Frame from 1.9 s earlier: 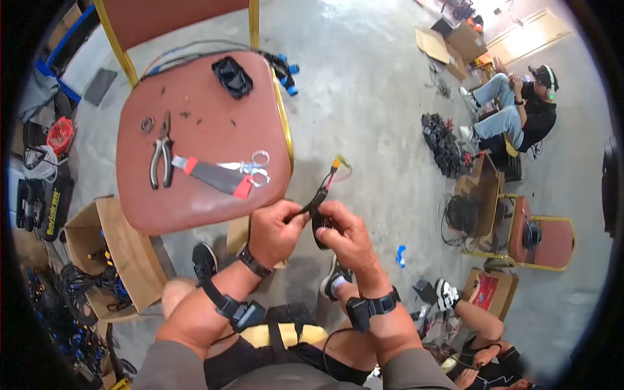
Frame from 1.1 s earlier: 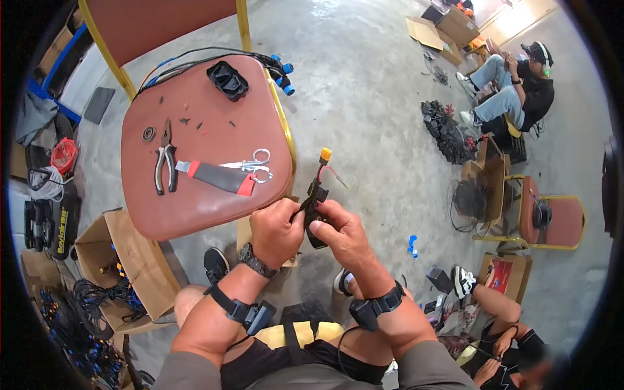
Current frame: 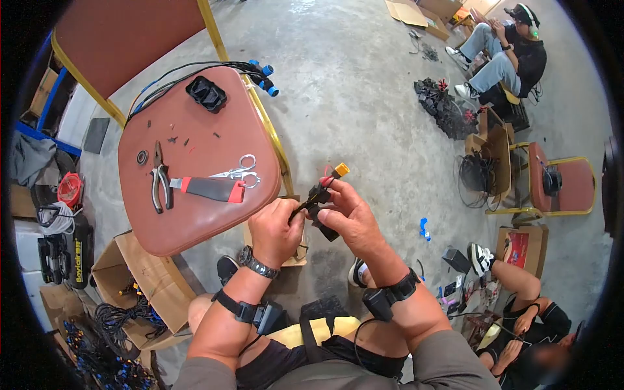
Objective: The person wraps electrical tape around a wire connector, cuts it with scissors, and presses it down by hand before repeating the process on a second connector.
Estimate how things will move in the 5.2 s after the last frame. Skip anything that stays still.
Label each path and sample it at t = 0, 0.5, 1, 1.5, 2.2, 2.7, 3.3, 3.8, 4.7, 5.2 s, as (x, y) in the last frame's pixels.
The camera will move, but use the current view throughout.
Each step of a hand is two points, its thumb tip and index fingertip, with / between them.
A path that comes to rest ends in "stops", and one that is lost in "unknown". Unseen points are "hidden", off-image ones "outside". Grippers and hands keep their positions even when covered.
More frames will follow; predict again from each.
black cable with yellow connector: (318, 194) (317, 195) (305, 192) (302, 189) (313, 190) (318, 193) (309, 193) (310, 221) (335, 237) (321, 223)
roll of black electrical tape: (327, 224) (326, 224) (324, 226) (323, 225) (324, 220) (323, 218) (316, 217) (322, 211) (324, 207) (319, 234)
left hand: (299, 211)/(295, 209) (305, 210)/(306, 207) (293, 204)/(293, 203) (291, 203)/(293, 201) (299, 204)/(298, 193) (301, 208)/(302, 196) (296, 205)/(297, 196) (311, 226)/(311, 223) (322, 243)/(321, 230) (313, 235)/(312, 224)
right hand: (320, 213)/(321, 179) (321, 216)/(320, 181) (320, 220)/(320, 173) (323, 220)/(313, 181) (327, 207)/(330, 175) (331, 209)/(332, 178) (323, 214)/(320, 192) (330, 227)/(321, 190) (331, 203)/(321, 193) (321, 197)/(312, 202)

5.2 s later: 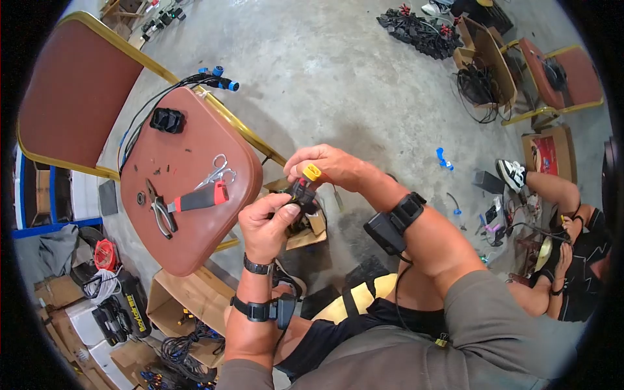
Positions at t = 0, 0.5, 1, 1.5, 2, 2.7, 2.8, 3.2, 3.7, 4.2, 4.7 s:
black cable with yellow connector: (301, 193) (267, 180) (264, 173) (267, 176) (273, 176) (287, 177) (288, 177) (282, 176) (287, 179) (280, 200) (262, 202)
roll of black electrical tape: (308, 204) (294, 200) (287, 200) (290, 199) (293, 202) (306, 204) (310, 203) (307, 205) (313, 211) (307, 227) (283, 231)
left hand: (296, 207)/(292, 197) (260, 194)/(265, 185) (259, 187)/(263, 181) (259, 192)/(261, 185) (264, 193)/(266, 183) (276, 193)/(277, 184) (275, 195)/(275, 185) (274, 192)/(271, 185) (279, 197)/(277, 184) (274, 211)/(275, 204) (262, 214)/(258, 210)
right hand: (293, 167)/(290, 174) (282, 180)/(277, 187) (282, 186)/(280, 186) (283, 184)/(283, 191) (285, 188)/(284, 195) (286, 191)/(286, 196) (290, 189)/(289, 196) (289, 185)/(288, 201) (291, 198)/(298, 202) (292, 219)/(288, 218) (282, 227)/(271, 209)

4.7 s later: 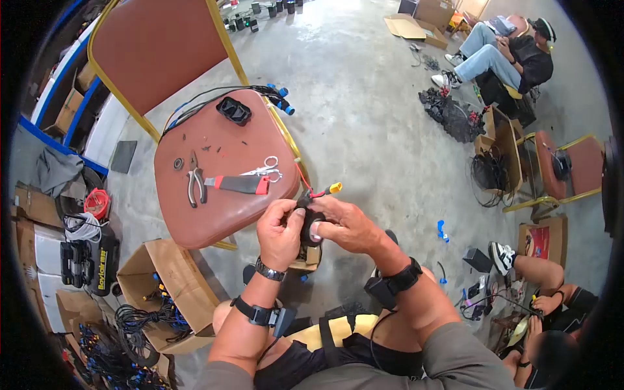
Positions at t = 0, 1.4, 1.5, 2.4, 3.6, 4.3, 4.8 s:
black cable with yellow connector: (304, 201) (305, 199) (304, 198) (290, 218) (269, 213) (287, 207) (296, 225)
roll of black electrical tape: (313, 228) (325, 227) (324, 228) (293, 229) (271, 227) (303, 225) (301, 245)
small silver scissors: (262, 171) (262, 171) (262, 171) (262, 171) (328, 180) (334, 204) (322, 231)
left hand: (299, 211)/(298, 207) (295, 209)/(296, 201) (296, 209)/(297, 202) (282, 229)/(280, 220) (262, 225)/(264, 216) (282, 222)/(286, 209) (287, 236)/(289, 227)
right hand: (316, 224)/(309, 209) (316, 222)/(312, 215) (315, 225)/(312, 215) (299, 203)/(290, 200) (330, 187)/(320, 175) (336, 215)/(325, 207) (341, 241)/(331, 229)

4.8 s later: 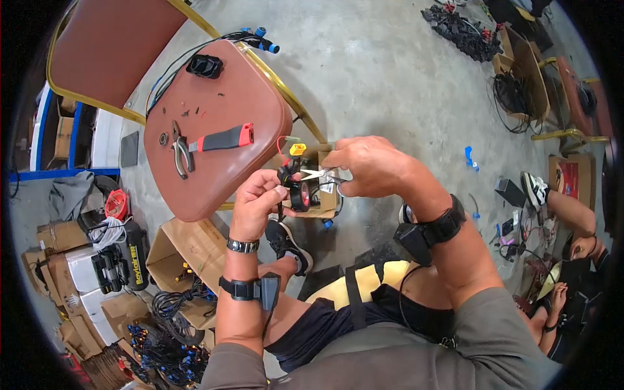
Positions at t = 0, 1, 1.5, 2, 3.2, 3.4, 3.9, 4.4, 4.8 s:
black cable with yellow connector: (289, 173) (313, 191) (314, 193) (314, 195) (241, 174) (237, 171) (210, 165) (220, 159) (265, 149)
roll of black electrical tape: (299, 196) (313, 211) (313, 214) (312, 215) (262, 202) (264, 205) (266, 127) (242, 105) (242, 105)
small silver scissors: (324, 175) (327, 193) (329, 195) (328, 196) (224, 101) stops
left hand: (280, 188)/(282, 177) (302, 204)/(304, 193) (304, 207)/(306, 197) (305, 208)/(308, 199) (238, 193)/(239, 184) (234, 189)/(236, 182) (210, 182)/(213, 173) (217, 178)/(219, 169) (256, 162)/(266, 156)
right hand: (347, 183)/(334, 171) (353, 195)/(351, 190) (350, 195)/(350, 191) (356, 189)/(349, 191) (251, 102)/(250, 87) (263, 175)/(251, 163) (269, 120)/(266, 115) (250, 167)/(252, 158) (276, 154)/(274, 156)

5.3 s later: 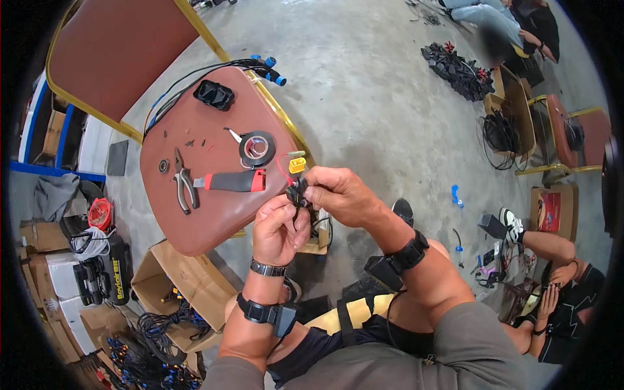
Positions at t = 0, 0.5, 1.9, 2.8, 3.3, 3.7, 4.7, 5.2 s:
black cable with yellow connector: (297, 192) (299, 187) (295, 180) (304, 177) (309, 167) (307, 159) (309, 148) (311, 160)
left hand: (287, 205)/(300, 199) (282, 191)/(300, 189) (288, 187)/(298, 186) (303, 191)/(311, 191) (317, 187)/(320, 191) (315, 177)/(314, 182) (304, 181)/(316, 184) (320, 190)/(317, 191)
right hand: (308, 193)/(304, 193) (305, 185)/(305, 185) (301, 189)/(293, 187) (307, 182)/(312, 188) (312, 173)/(314, 173) (313, 168)/(313, 161) (309, 168)/(303, 176) (308, 178)/(315, 181)

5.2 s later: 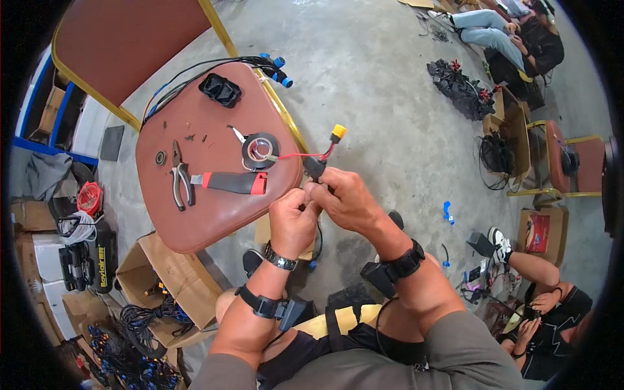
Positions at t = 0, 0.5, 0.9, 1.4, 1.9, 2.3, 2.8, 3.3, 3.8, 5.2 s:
black cable with yellow connector: (315, 168) (358, 127) (361, 129) (342, 139) (308, 177) (288, 195) (301, 200) (297, 207) (295, 212) (299, 206)
left hand: (321, 198)/(317, 199) (323, 197)/(327, 197) (323, 198)/(332, 198) (344, 226)/(346, 222) (308, 200)/(301, 174) (295, 193)/(290, 175) (301, 194)/(304, 182) (311, 204)/(315, 201) (306, 206)/(311, 201) (315, 207)/(308, 189)
right hand: (311, 187)/(318, 190) (357, 144)/(344, 144) (355, 148)/(345, 146) (338, 163)/(339, 163) (316, 196)/(328, 192) (302, 214)/(312, 201) (308, 202)/(310, 193) (323, 177)/(320, 173) (315, 192)/(314, 187) (318, 183)/(322, 185)

